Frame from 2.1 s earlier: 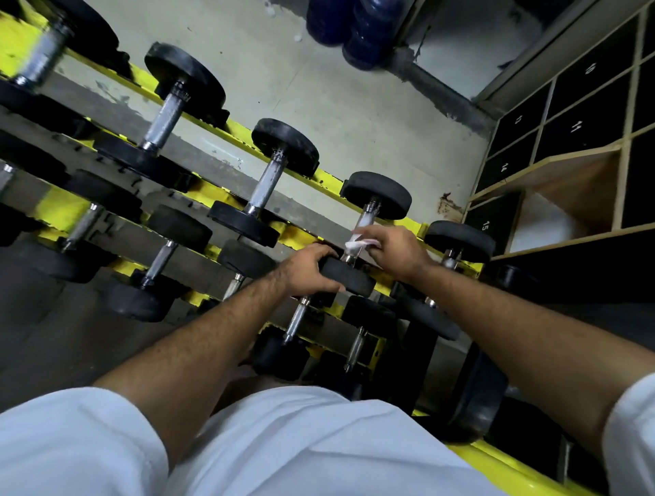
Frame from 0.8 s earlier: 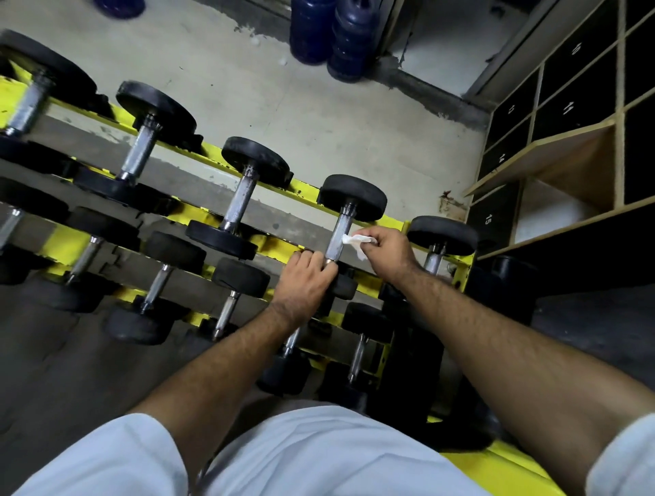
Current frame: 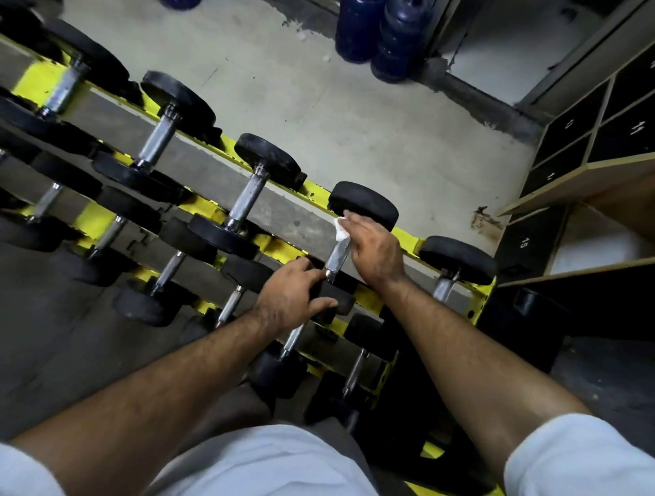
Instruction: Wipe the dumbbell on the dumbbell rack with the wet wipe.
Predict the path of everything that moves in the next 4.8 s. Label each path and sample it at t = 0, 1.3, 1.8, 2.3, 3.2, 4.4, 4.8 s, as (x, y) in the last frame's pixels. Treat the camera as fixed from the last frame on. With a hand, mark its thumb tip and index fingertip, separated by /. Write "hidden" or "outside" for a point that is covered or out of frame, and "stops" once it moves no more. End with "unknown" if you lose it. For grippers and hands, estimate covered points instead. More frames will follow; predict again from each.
white wet wipe: (341, 230) (337, 243) (331, 258) (325, 259) (331, 250) (332, 242) (328, 254)
left hand: (339, 302)/(327, 273) (332, 300)/(323, 272) (321, 294)/(313, 268) (324, 298)/(310, 272) (327, 295)/(312, 272) (321, 293)/(309, 270) (321, 294)/(308, 271)
right hand: (357, 238)/(345, 220) (350, 259)/(335, 241) (350, 265)/(331, 255) (333, 285)/(323, 275) (324, 258)/(336, 229) (350, 255)/(327, 236) (345, 265)/(322, 250)

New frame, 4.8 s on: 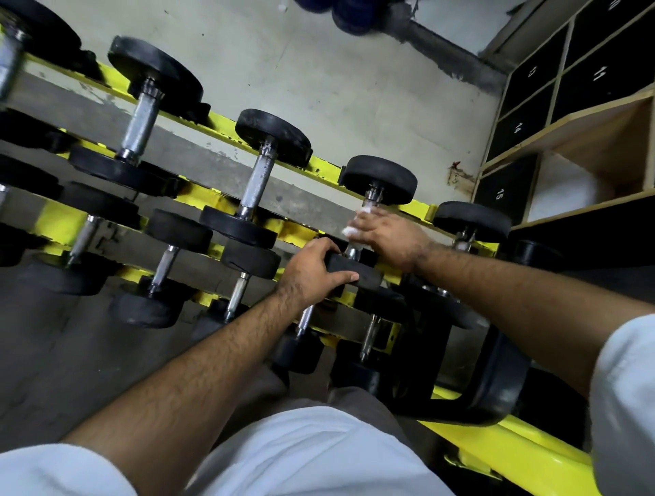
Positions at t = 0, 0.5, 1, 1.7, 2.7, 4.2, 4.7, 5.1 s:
white wet wipe: (351, 232) (357, 243) (432, 251) (483, 258) (449, 273) (444, 279) hidden hidden
left hand: (358, 274)/(338, 252) (360, 274)/(352, 254) (404, 287)/(398, 270) (484, 320)/(451, 298) (474, 318)/(444, 293) (465, 318)/(439, 290) (467, 318)/(440, 293) (465, 319)/(441, 295)
right hand: (369, 241)/(344, 228) (380, 248)/(357, 244) (432, 250)/(420, 245) (496, 264)/(482, 252) (469, 283)/(447, 272) (461, 290)/(441, 270) (457, 286)/(449, 256) (458, 269)/(453, 248)

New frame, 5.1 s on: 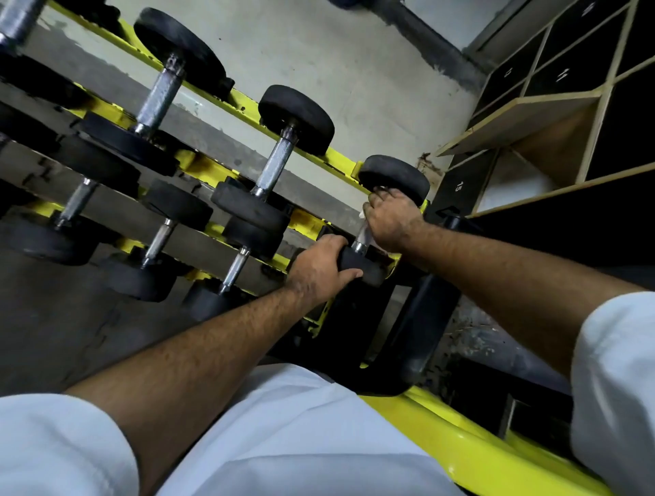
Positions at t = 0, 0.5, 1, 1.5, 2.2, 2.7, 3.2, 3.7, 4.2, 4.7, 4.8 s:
white wet wipe: hidden hidden (359, 224) (356, 230) (351, 239) (364, 223) (386, 221) (391, 221) (375, 217) (364, 213) (371, 202)
left hand: (362, 270)/(344, 246) (365, 272)/(347, 245) (364, 270)/(345, 243) (363, 269)/(345, 244) (361, 272)/(346, 246) (354, 280)/(347, 242) (342, 273)/(345, 248) (356, 278)/(366, 259) (350, 278)/(362, 248) (370, 270)/(360, 247) (370, 270)/(360, 246)
right hand: (370, 225)/(370, 205) (367, 242)/(365, 243) (371, 244)/(358, 218) (367, 236)/(361, 217) (367, 248)/(350, 242) (371, 224)/(358, 215) (392, 226)/(380, 213) (399, 228)/(390, 213) (387, 227)/(374, 211) (383, 227)/(363, 211) (389, 217)/(369, 198)

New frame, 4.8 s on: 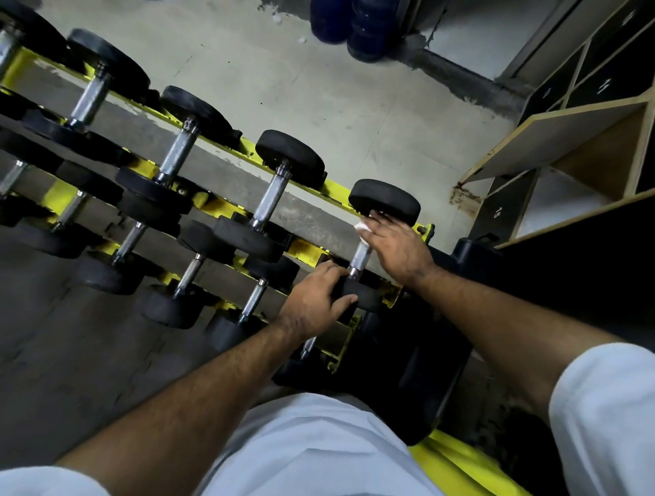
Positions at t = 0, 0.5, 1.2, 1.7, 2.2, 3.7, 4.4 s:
white wet wipe: (362, 228) (347, 267) hidden hidden hidden (349, 266) (352, 266)
right hand: (381, 242)/(361, 224) (367, 274)/(339, 269) (370, 254)/(363, 224) (374, 252)/(364, 237) (370, 285)/(358, 275) (371, 277)/(346, 267) (372, 271)/(351, 264)

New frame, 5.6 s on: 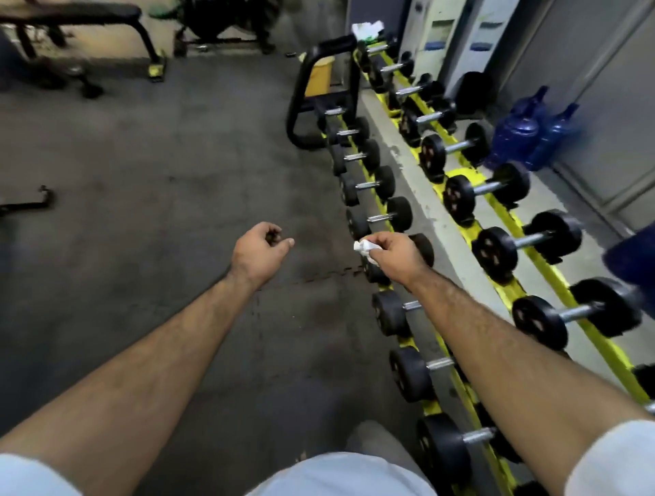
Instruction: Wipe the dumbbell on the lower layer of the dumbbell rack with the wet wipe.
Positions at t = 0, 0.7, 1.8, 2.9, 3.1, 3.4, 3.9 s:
white wet wipe: (365, 248) (287, 120) (302, 60) (327, 94) (327, 107) (327, 111) (331, 111)
left hand: (291, 240)/(280, 235) (243, 118)/(233, 117) (284, 52)/(281, 53) (318, 92)/(318, 93) (321, 98)/(319, 100) stops
right hand: (359, 245)/(357, 250) (287, 120)/(284, 120) (301, 58)/(300, 62) (329, 93)/(328, 95) (331, 106)/(328, 108) (331, 114)/(329, 112) (334, 112)/(332, 113)

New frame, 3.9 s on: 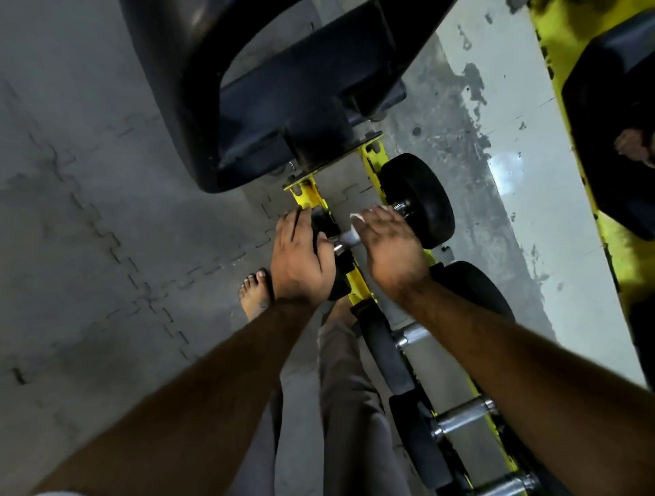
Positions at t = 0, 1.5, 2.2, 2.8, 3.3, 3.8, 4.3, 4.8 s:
white wet wipe: (356, 220) (379, 211) (342, 232) (343, 233) (385, 213) (378, 216) (346, 234) (349, 240)
left hand: (319, 234)/(304, 211) (326, 238)/(321, 222) (320, 228)/(321, 216) (323, 233)/(323, 222) (326, 235)/(324, 224) stops
right hand: (374, 247)/(359, 220) (373, 253)/(380, 213) (353, 262)/(334, 234) (357, 268)/(339, 238) (384, 258)/(387, 215) (391, 259)/(382, 218) (369, 271)/(344, 238) (365, 262)/(348, 235)

